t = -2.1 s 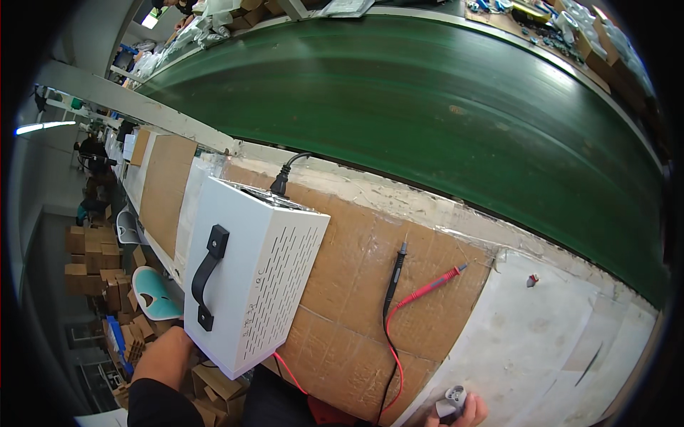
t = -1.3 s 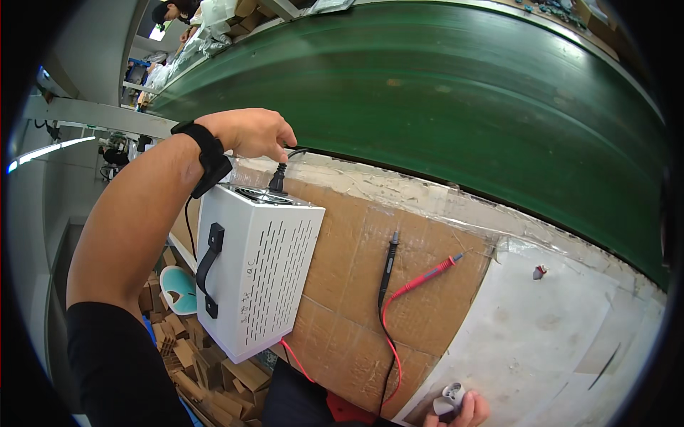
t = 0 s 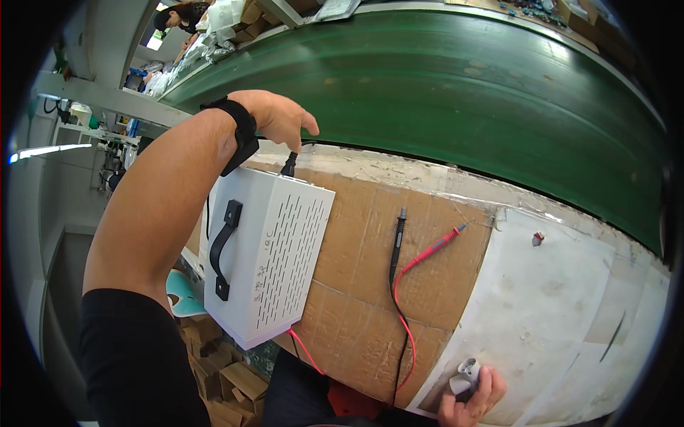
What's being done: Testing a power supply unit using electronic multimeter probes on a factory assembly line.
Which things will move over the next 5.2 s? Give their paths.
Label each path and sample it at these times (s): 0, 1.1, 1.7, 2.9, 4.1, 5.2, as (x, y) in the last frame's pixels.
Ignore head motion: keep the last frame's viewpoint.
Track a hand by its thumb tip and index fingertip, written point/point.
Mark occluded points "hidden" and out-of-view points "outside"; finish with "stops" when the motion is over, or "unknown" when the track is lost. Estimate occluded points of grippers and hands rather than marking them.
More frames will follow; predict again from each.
white bench power supply with black handle: (264, 254) (276, 249) (270, 235) (250, 241) (239, 235) (267, 232)
left hand: (290, 151)/(306, 132) (262, 229)/(251, 220) (256, 218)/(246, 209) (234, 228)/(223, 222) (220, 206)/(217, 214) (254, 205)/(237, 193)
right hand: (459, 387)/(487, 367) (482, 350)/(509, 339) (469, 360)/(496, 348) (470, 362)/(496, 353) unknown

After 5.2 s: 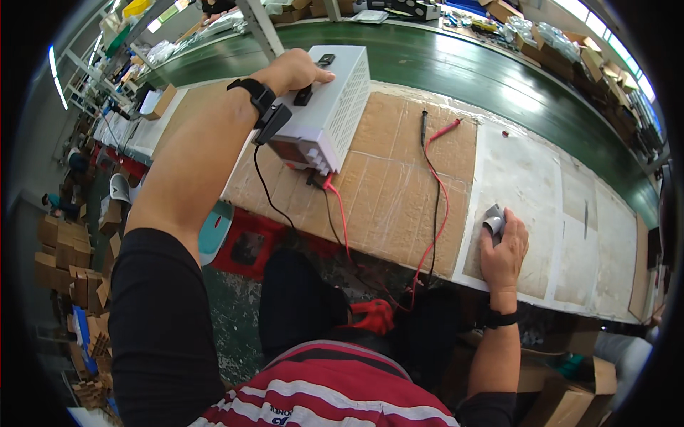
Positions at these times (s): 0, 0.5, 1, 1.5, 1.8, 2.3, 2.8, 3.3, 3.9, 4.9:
left hand: (332, 79)/(308, 80) (260, 124)/(266, 126) (290, 177)/(301, 149) (293, 176)/(302, 153) (290, 173)/(296, 153) (282, 169)/(286, 152) (280, 177)/(284, 161) (255, 203)/(256, 194) (297, 142)/(297, 138) (338, 78)/(332, 85)
right hand: (488, 231)/(507, 209) (491, 226)/(511, 205) (497, 224)/(515, 204) (494, 226)/(513, 206) (491, 223)/(514, 204) (486, 225)/(509, 205) (486, 234)/(509, 211) (517, 201)/(522, 189) (506, 156)/(509, 137) (506, 161)/(509, 138)

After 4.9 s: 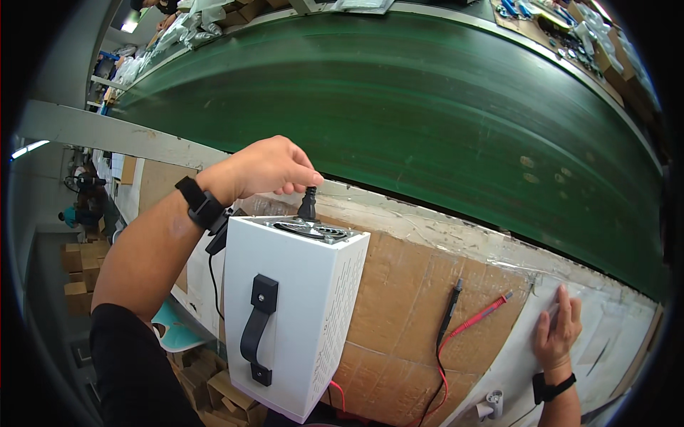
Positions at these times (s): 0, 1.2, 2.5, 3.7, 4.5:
left hand: (317, 176)/(310, 181) (318, 175)/(326, 179) (312, 178)/(322, 178) (325, 171)/(331, 178) (282, 134)/(281, 146)

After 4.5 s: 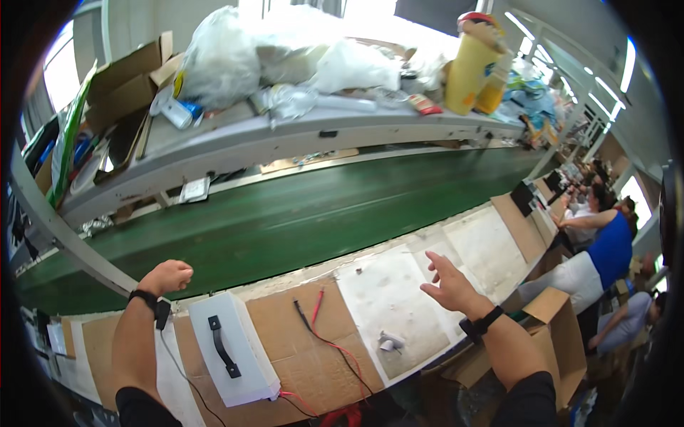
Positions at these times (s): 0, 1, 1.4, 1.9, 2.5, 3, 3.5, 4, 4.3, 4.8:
small grey plastic motor housing: (390, 343) (390, 343) (390, 343) (390, 343) (390, 343) (390, 343) (376, 338) (424, 324) (464, 302) (490, 325)
left hand: (188, 275)/(188, 282) (259, 404)/(264, 389) outside/(306, 415) outside/(285, 420) (376, 412)/(368, 403) (379, 393)/(369, 386) (380, 345)/(355, 332) (421, 323)/(409, 317) (453, 305)/(445, 300) (427, 323)/(420, 324)
right hand: (423, 288)/(428, 253) (456, 323)/(459, 307) (459, 387)/(462, 380) outside (490, 390)/(490, 384) (491, 391)/(488, 385) (498, 370)/(497, 362) (453, 324)/(451, 309) (468, 312)/(468, 302) (479, 337)/(478, 331)

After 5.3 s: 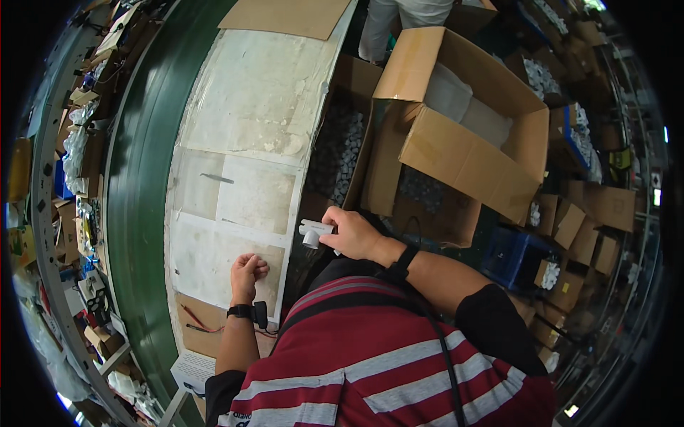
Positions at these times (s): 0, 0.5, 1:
small grey plastic motor housing: (314, 232) (311, 232) (363, 173)
right hand: (323, 237)/(327, 224) (323, 235)/(327, 222) (372, 177)/(375, 165)

